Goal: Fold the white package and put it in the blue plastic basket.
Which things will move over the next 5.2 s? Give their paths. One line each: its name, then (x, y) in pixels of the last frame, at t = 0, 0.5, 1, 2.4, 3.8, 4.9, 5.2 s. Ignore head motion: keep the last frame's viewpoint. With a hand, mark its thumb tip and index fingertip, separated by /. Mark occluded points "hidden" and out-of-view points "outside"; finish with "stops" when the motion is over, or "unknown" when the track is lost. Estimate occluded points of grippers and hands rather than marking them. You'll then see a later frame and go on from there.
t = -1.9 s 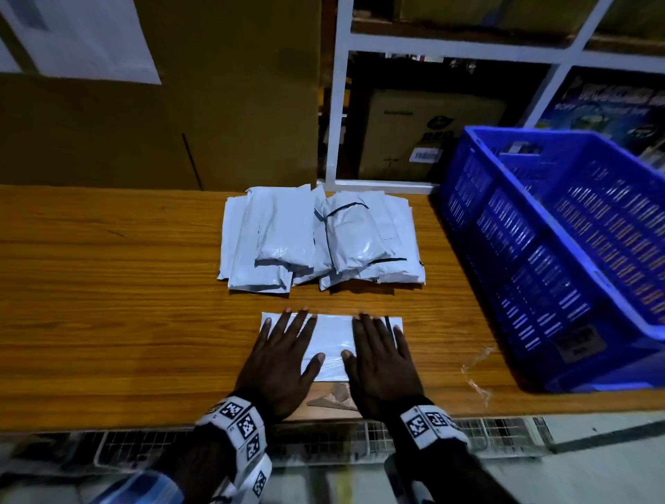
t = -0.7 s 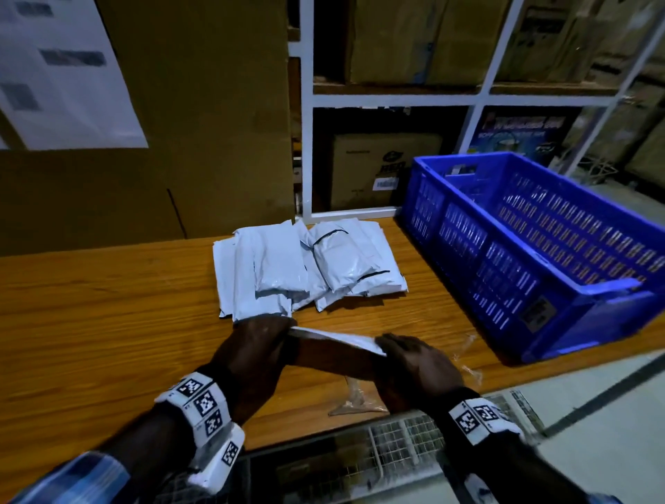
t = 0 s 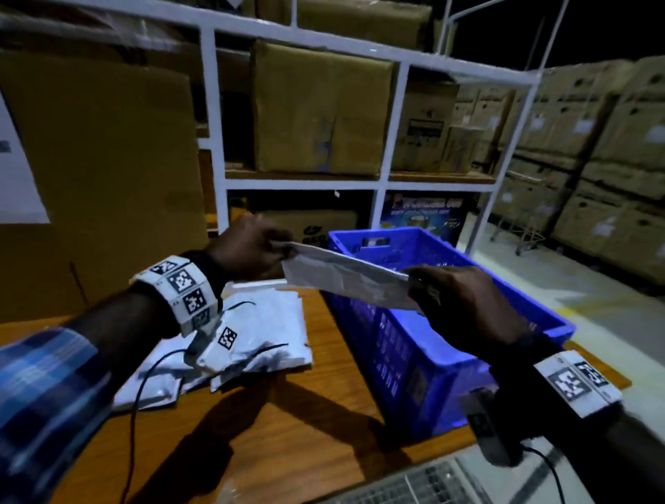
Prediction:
white flat plastic package: (348, 277) (445, 245) (433, 249) (402, 316) hidden hidden hidden
plain white plastic package: (167, 333) (167, 333) (167, 333) (167, 333) (167, 333) (134, 363) (200, 446)
left hand: (292, 253)/(289, 252) (391, 204)/(393, 202) (400, 218)/(402, 217) (391, 266)/(388, 263) (129, 454)/(107, 427) (104, 437)/(102, 428) (113, 450)/(118, 423)
right hand: (415, 291)/(407, 281) (496, 267)/(492, 254) (461, 259)/(458, 245) (413, 304)/(416, 305) (179, 330)/(199, 322) (144, 372)/(159, 347) (205, 467)/(189, 430)

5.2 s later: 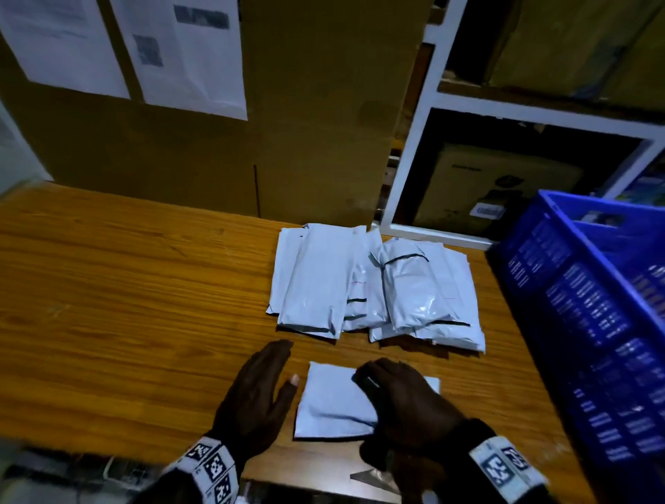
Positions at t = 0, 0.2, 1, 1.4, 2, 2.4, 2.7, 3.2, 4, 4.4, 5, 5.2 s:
left hand: (294, 377)/(291, 344) (324, 407)/(320, 360) (324, 402)/(323, 365) (324, 402)/(321, 370) (344, 402)/(347, 372) (349, 406)/(349, 381) (365, 411)/(367, 375) (377, 409)/(375, 378) (362, 398)/(358, 370) (357, 408)/(356, 374) (343, 403)/(343, 368) (344, 404)/(344, 371)
right hand: (372, 430)/(352, 379) (344, 427)/(335, 371) (336, 407)/(340, 375) (339, 404)/(339, 375) (362, 408)/(367, 371) (365, 415)/(368, 378) (380, 412)/(383, 376) (399, 404)/(399, 373) (376, 408)/(383, 377) (372, 413)/(378, 373) (354, 409)/(358, 372) (353, 409)/(356, 372)

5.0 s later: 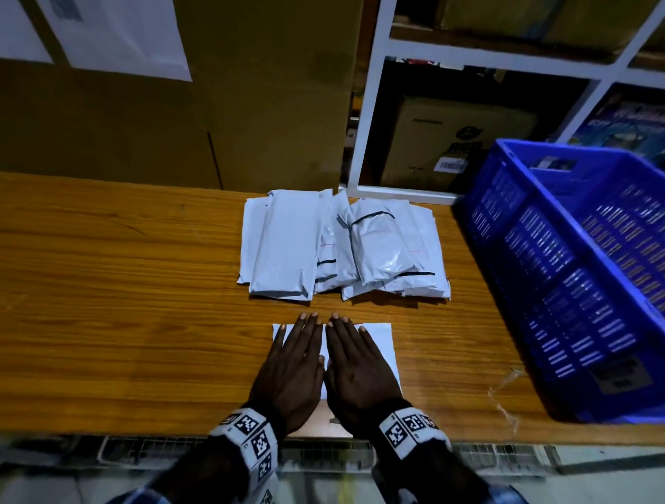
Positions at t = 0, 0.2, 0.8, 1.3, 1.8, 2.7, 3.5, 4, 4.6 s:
plain white plastic package: (335, 360) (334, 360) (337, 358) (335, 360) (335, 379) (337, 379) (338, 380) (337, 356) (338, 367)
left hand: (319, 358)/(318, 327) (320, 359)/(319, 330) (329, 349)/(326, 320) (329, 357)/(327, 325) (328, 379)/(332, 344) (329, 378)/(322, 337) (326, 376)/(319, 335) (302, 358)/(311, 334) (304, 396)/(312, 363)
right hand: (330, 362)/(332, 329) (329, 362)/(330, 329) (342, 347)/(346, 320) (346, 356)/(356, 320) (342, 383)/(343, 351) (354, 382)/(367, 343) (359, 380)/(367, 337) (387, 358)/(373, 325) (350, 393)/(350, 373)

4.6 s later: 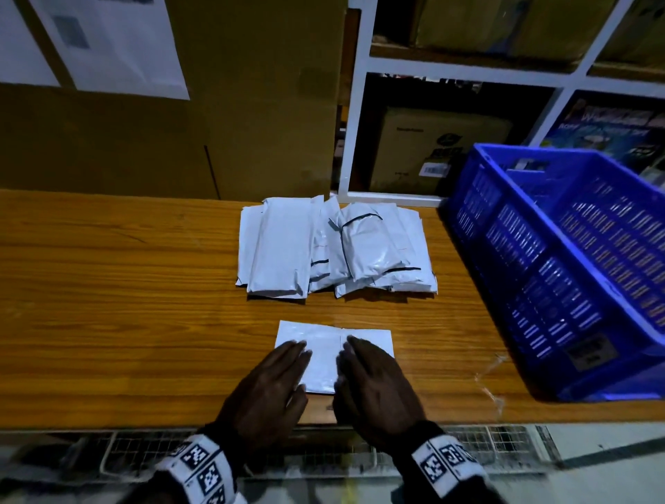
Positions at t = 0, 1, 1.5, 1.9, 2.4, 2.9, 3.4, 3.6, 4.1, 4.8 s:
left hand: (302, 385)/(309, 355) (320, 369)/(318, 344) (341, 359)/(339, 340) (346, 354)/(341, 335) (328, 350)/(327, 332) (326, 357)/(330, 327) (359, 355)/(356, 337) (351, 355)/(355, 329) (322, 346)/(317, 320) (311, 351)/(308, 317)
right hand: (344, 380)/(344, 363) (335, 365)/(338, 344) (357, 345)/(361, 331) (355, 354)/(362, 328) (337, 355)/(342, 331) (342, 355)/(347, 324) (367, 351)/(378, 326) (367, 351)/(376, 321) (348, 348)/(353, 328) (361, 354)/(376, 322)

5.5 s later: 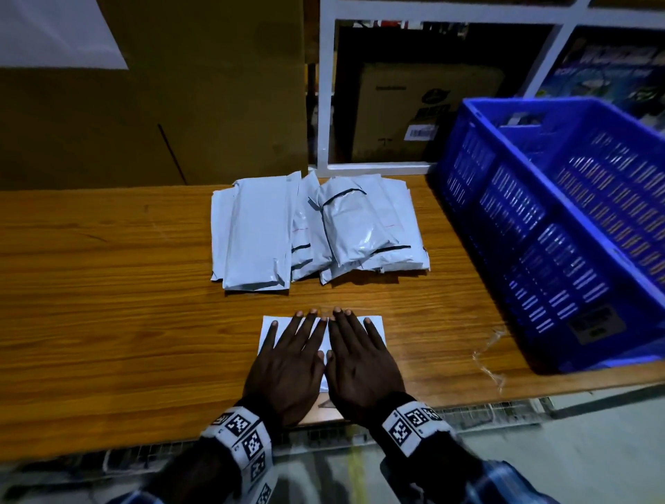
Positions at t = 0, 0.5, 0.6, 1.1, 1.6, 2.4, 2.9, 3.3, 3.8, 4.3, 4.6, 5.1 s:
plain white plastic package: (323, 352) (320, 356) (317, 356) (314, 344) (378, 277) outside outside (593, 218) (588, 224) (607, 226) (607, 226) hidden
left hand: (318, 356)/(320, 328) (268, 361)/(261, 319) (275, 373)/(269, 326) (275, 378)/(295, 346) (332, 245)/(341, 228) outside (599, 138)/(607, 135) (563, 170)/(563, 162) (547, 174)/(539, 177) (567, 167)/(578, 158) (614, 89)/(600, 87) (481, 80)/(464, 63)
right hand: (331, 356)/(334, 326) (371, 358)/(384, 313) (357, 377)/(366, 325) (352, 381)/(350, 345) (461, 295)/(453, 276) outside outside unknown

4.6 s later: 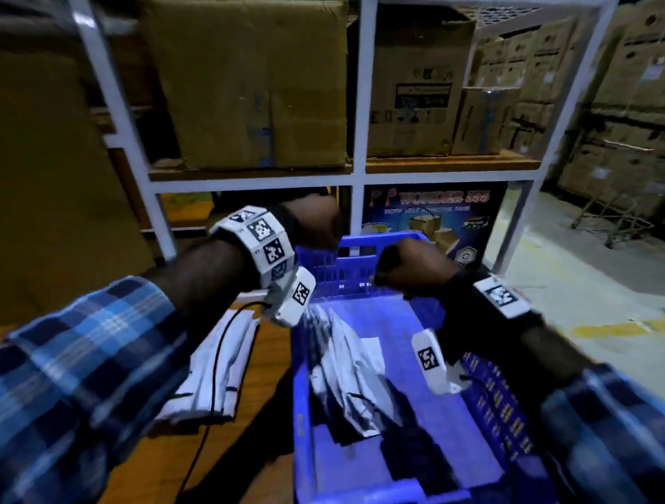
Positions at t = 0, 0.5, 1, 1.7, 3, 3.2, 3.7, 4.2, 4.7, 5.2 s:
white package with black stripe: (148, 359) (148, 359) (148, 359) (144, 355) outside outside outside outside outside outside
left hand: (331, 246)/(327, 243) (80, 276)/(96, 257) outside outside outside/(29, 494) outside/(32, 492) outside/(38, 491) outside/(59, 500) outside/(76, 498) outside
right hand: (369, 279)/(380, 282) (111, 286)/(136, 283) (56, 400)/(92, 383) (126, 366)/(168, 337) outside outside outside outside/(65, 498) outside/(101, 496) outside/(102, 478)

